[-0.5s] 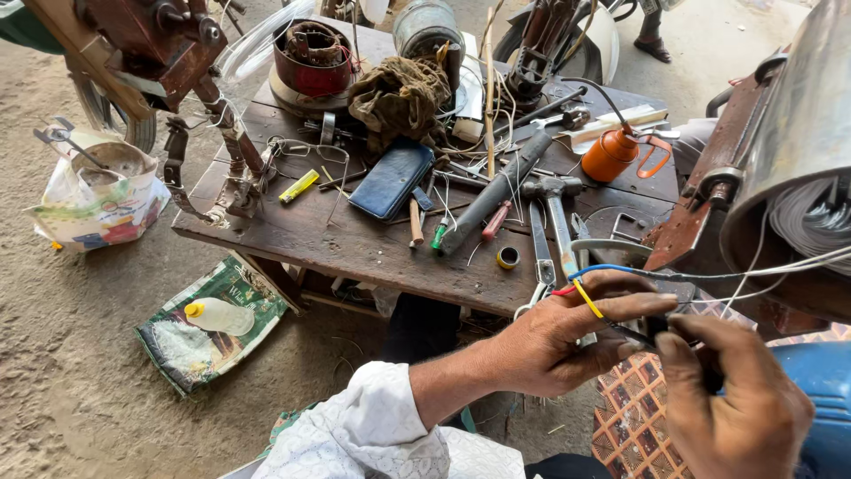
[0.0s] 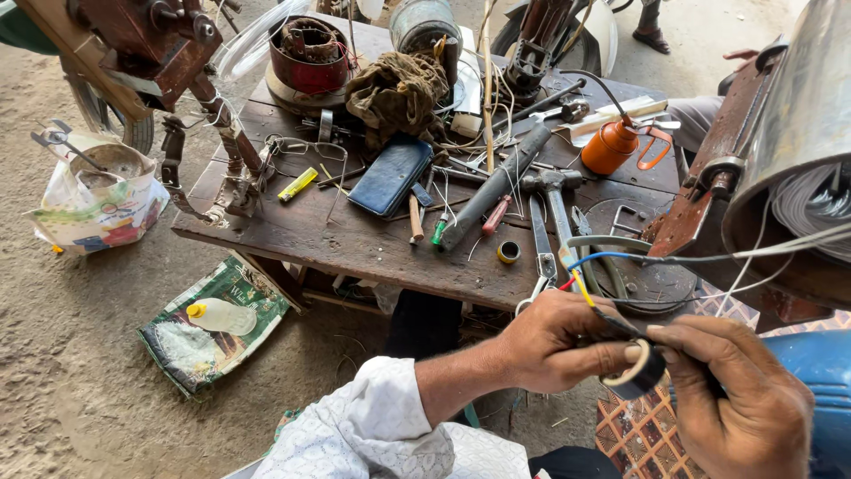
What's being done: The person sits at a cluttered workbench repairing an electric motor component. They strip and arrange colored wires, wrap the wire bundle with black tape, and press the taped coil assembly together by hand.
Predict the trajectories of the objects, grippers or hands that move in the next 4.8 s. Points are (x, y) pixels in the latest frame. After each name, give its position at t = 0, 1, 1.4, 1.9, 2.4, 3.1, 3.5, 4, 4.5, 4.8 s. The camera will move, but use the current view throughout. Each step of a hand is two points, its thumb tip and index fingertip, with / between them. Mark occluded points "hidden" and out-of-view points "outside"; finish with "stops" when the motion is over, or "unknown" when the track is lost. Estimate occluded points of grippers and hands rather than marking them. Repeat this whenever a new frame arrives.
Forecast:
black electrical tape roll: (634, 370) (560, 319) (594, 291) (557, 354) (497, 340) (568, 337) (552, 361) (502, 305) (558, 343) (544, 363)
bundle of yellow, red and blue wires: (580, 281) (529, 261) (515, 281) (510, 269) (512, 278) (506, 278) (500, 280) (508, 270) (505, 282) (499, 286)
left hand: (626, 356)/(630, 349) (542, 298)/(559, 288) (539, 342)/(573, 260) (534, 329)/(554, 313) (505, 331)/(519, 338) (528, 326)/(562, 292) (508, 331)/(529, 314) (498, 317)/(522, 282) (527, 324)/(553, 298) (510, 332)/(526, 317)
right hand: (662, 347)/(664, 330) (570, 336)/(602, 319) (584, 313)/(609, 332) (570, 343)/(575, 316) (551, 363)/(581, 326) (564, 330)/(586, 326) (561, 343)/(570, 321) (536, 340)/(569, 323) (558, 340)/(577, 319) (555, 347)/(562, 321)

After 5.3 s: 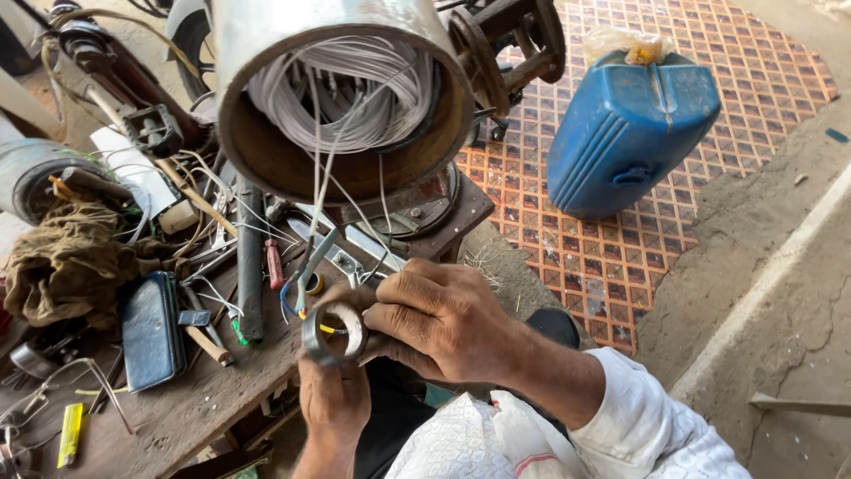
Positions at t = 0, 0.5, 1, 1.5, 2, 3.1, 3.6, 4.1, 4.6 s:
black electrical tape roll: (334, 334) (377, 351) (421, 368) (368, 293) (397, 357) (392, 370) (343, 391) (354, 401) (368, 412)
bundle of yellow, red and blue wires: (304, 315) (328, 333) (364, 329) (330, 326) (342, 339) (333, 364) (331, 340) (339, 353) (341, 358)
left hand: (320, 360)/(343, 300) (373, 335)/(374, 291) (402, 356)/(408, 333) (357, 385)/(351, 289) (386, 341)/(386, 321) (375, 362)/(373, 328) (330, 384)/(363, 370) (356, 362)/(364, 294) (365, 397)/(383, 382)
right hand: (364, 356)/(370, 320) (388, 331)/(386, 305) (431, 318)/(399, 312) (371, 335)/(407, 323) (400, 350)/(378, 330) (384, 363)/(373, 339) (392, 375)/(371, 347) (365, 345)/(401, 338) (403, 371)/(381, 351)

